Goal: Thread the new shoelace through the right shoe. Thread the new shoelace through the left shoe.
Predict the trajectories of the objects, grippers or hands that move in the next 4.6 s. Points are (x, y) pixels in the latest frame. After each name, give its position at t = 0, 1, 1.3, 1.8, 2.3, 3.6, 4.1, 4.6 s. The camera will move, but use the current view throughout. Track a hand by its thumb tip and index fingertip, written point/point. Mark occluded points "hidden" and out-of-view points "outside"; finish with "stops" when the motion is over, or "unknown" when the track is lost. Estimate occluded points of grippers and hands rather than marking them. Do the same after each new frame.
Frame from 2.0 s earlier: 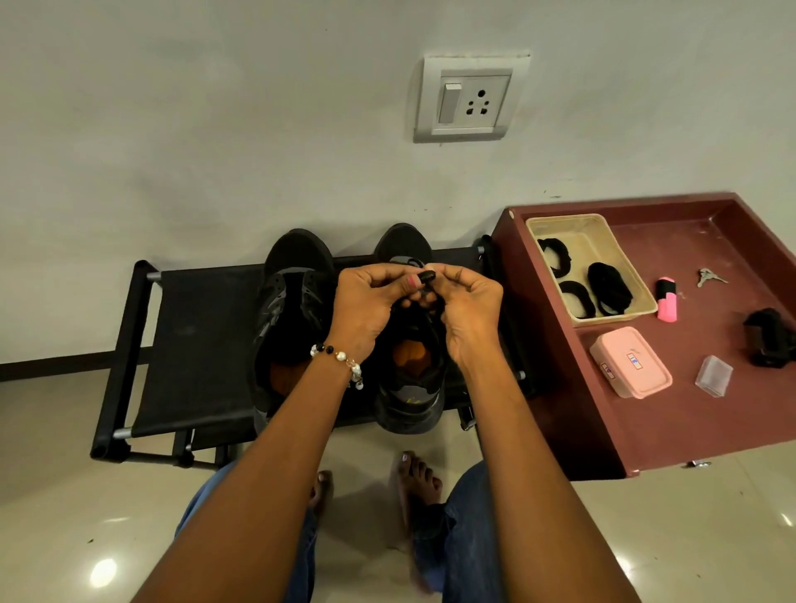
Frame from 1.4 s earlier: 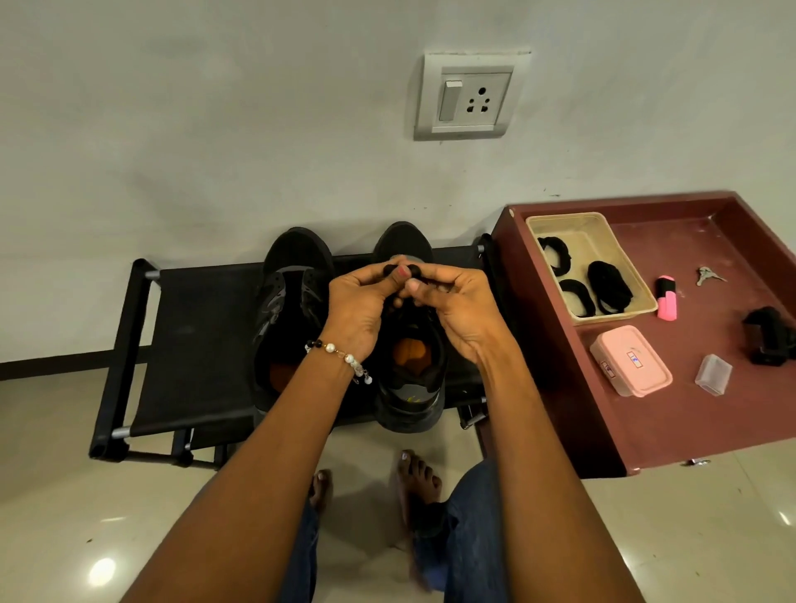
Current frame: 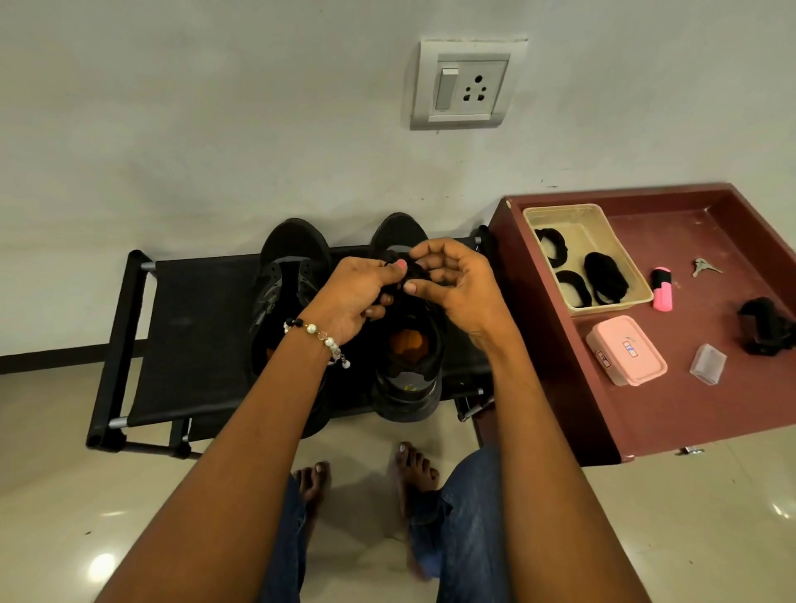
black shoelace: (405, 270) (410, 278) (412, 294) (411, 294) (406, 290) stops
black shoelace: (604, 276) (604, 276) (604, 276) (604, 276) (604, 276) (604, 276) (600, 265) (621, 210)
left hand: (405, 264)/(403, 279) (380, 262)/(386, 280) (359, 274)/(357, 298) (350, 284)/(350, 297) (379, 295)/(380, 299) (552, 264)/(566, 263) (562, 250)/(572, 250) (564, 222)/(573, 218)
right hand: (406, 287)/(412, 258) (451, 275)/(446, 280) (470, 299)/(468, 293) (474, 299)/(471, 296) (436, 297)/(433, 298) (631, 284)/(624, 279) (601, 282)/(607, 276) (622, 213)/(621, 217)

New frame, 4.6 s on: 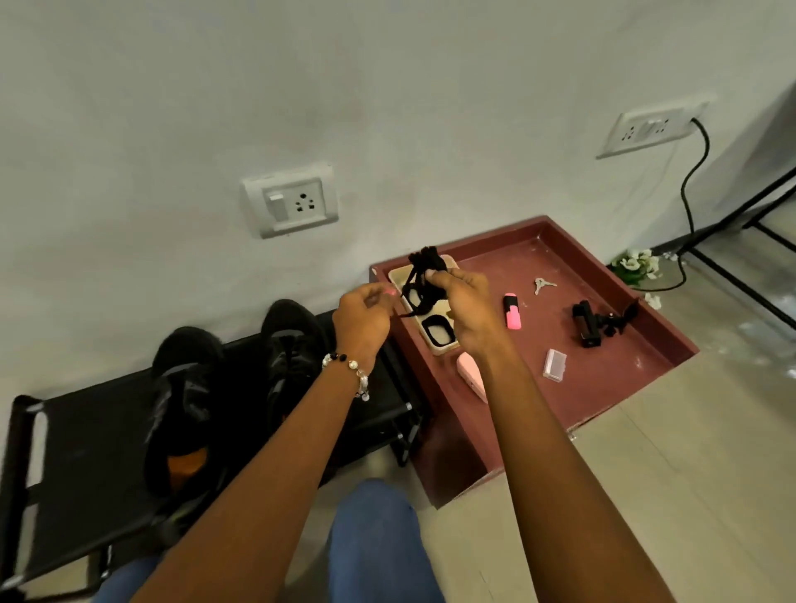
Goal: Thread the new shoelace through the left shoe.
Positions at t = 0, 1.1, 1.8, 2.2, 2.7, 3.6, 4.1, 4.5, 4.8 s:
black shoelace: (424, 276) (218, 332) (163, 361) (151, 370) (166, 379) (164, 381) (158, 383) (160, 382) (168, 380)
left hand: (391, 290)/(395, 287) (77, 376)/(87, 375) (128, 360)/(128, 349) (125, 368)/(122, 357) (145, 393)/(149, 382) (166, 399)/(156, 384) (152, 395)/(157, 382) (164, 394)/(162, 381) (154, 386)/(153, 376)
right hand: (427, 277)/(424, 282) (244, 327)/(256, 312) (156, 357)/(157, 350) (148, 365)/(146, 359) (178, 370)/(181, 373) (178, 377)/(168, 379) (165, 378)/(153, 387) (162, 379)/(147, 384) (171, 384)/(171, 381)

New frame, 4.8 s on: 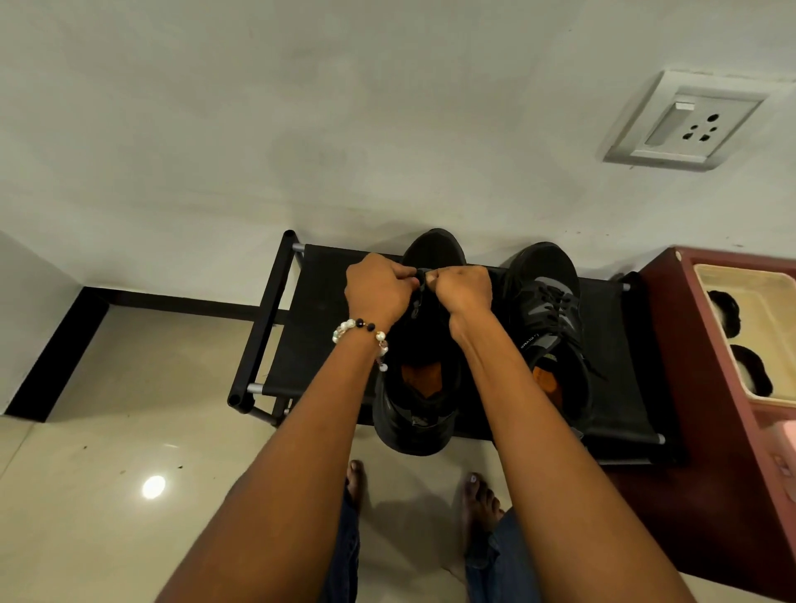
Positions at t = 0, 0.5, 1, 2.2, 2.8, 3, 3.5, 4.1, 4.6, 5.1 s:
black shoelace: (423, 276) (422, 277) (422, 276) (423, 276) (420, 274) (414, 263) (400, 259) (404, 266) (427, 268) (467, 250)
left hand: (414, 276)/(412, 265) (410, 273)/(412, 266) (410, 269)/(413, 263) (384, 258)/(399, 258) (401, 277)/(391, 277) (378, 233)/(395, 233) (313, 195)/(337, 218) (332, 215)/(331, 232) (383, 252)/(366, 266) (460, 248)/(471, 212)
right hand: (421, 281)/(417, 278) (428, 268)/(428, 273) (427, 277)/(425, 280) (425, 283)/(427, 278) (421, 280)/(425, 279) (430, 276)/(433, 274) (428, 274)/(434, 270) (459, 236)/(481, 268) (463, 267)/(470, 273) (459, 228)/(462, 232)

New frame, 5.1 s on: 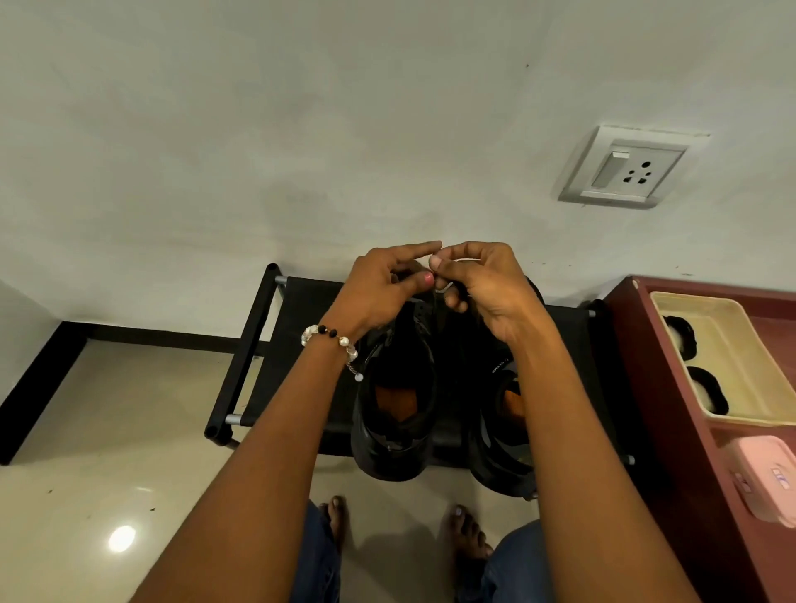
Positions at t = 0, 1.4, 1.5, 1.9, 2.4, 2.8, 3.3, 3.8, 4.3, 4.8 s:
black shoelace: (438, 281) (404, 264) (407, 266) (407, 255) (406, 247) (421, 267) (412, 256) (375, 241) (421, 269) (402, 256)
left hand: (431, 279)/(440, 246) (324, 244)/(323, 252) (355, 253)/(343, 233) (350, 234)/(366, 237) (384, 222)/(390, 232) (370, 247)/(370, 234) (355, 230)/(371, 249) (301, 209)/(320, 221) (422, 278)/(432, 274) (387, 238)/(391, 253)
right hand: (429, 261)/(433, 265) (448, 272)/(439, 295) (441, 271)/(430, 294) (439, 268)/(440, 300) (404, 266)/(402, 252) (433, 259)/(423, 277) (483, 300)/(465, 284) (427, 268)/(418, 277) (423, 266)/(418, 288) (450, 259)/(444, 244)

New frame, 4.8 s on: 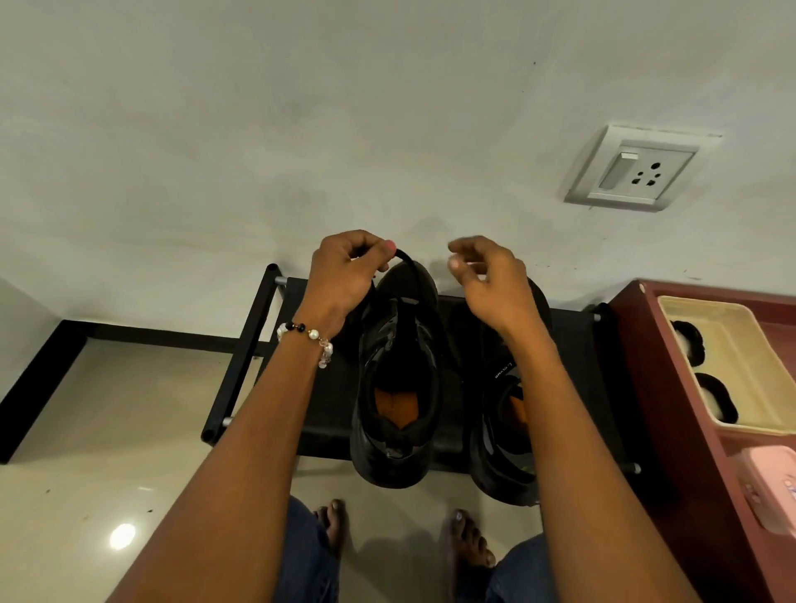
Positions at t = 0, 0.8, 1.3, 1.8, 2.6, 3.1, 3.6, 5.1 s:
black shoelace: (405, 259) (438, 276) (423, 272) (410, 266) (425, 285) (414, 302) (420, 307) (426, 313)
left hand: (391, 241)/(394, 256) (399, 275)/(401, 258) (382, 250)/(391, 260) (401, 252)/(399, 264) (424, 280)/(431, 265) (407, 292)/(409, 293) (410, 305)/(405, 313) (418, 309)/(422, 314)
right hand: (455, 262)/(449, 247) (447, 267)/(434, 286) (460, 284)/(463, 306) (422, 282)/(429, 246) (425, 286)/(430, 288) (413, 310)/(427, 297) (427, 320)/(428, 310) (433, 324)/(427, 327)

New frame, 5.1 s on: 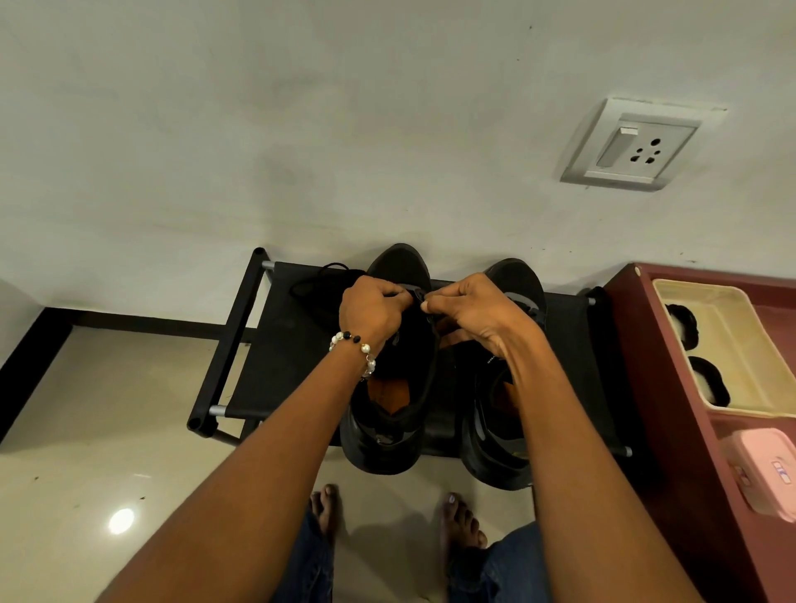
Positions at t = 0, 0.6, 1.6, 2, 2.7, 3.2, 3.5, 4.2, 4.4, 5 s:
black shoelace: (415, 297) (417, 293) (445, 257) (405, 245) (406, 229) (428, 120) (413, 124) (400, 235) (403, 222) (424, 111)
left hand: (407, 292)/(412, 298) (403, 290)/(407, 291) (366, 268)/(369, 263) (391, 236)/(399, 226) (422, 159)/(429, 160) outside outside (447, 317)/(398, 321) (412, 325)/(390, 323) (411, 321)/(391, 327)
right hand: (423, 307)/(417, 311) (424, 292)/(421, 299) (499, 193)/(489, 195) (410, 235)/(410, 240) (379, 325)/(421, 285) (385, 322)/(432, 272) (390, 147)/(383, 129) (414, 219)/(395, 227) (413, 203)/(396, 208) (450, 32)/(429, 27)

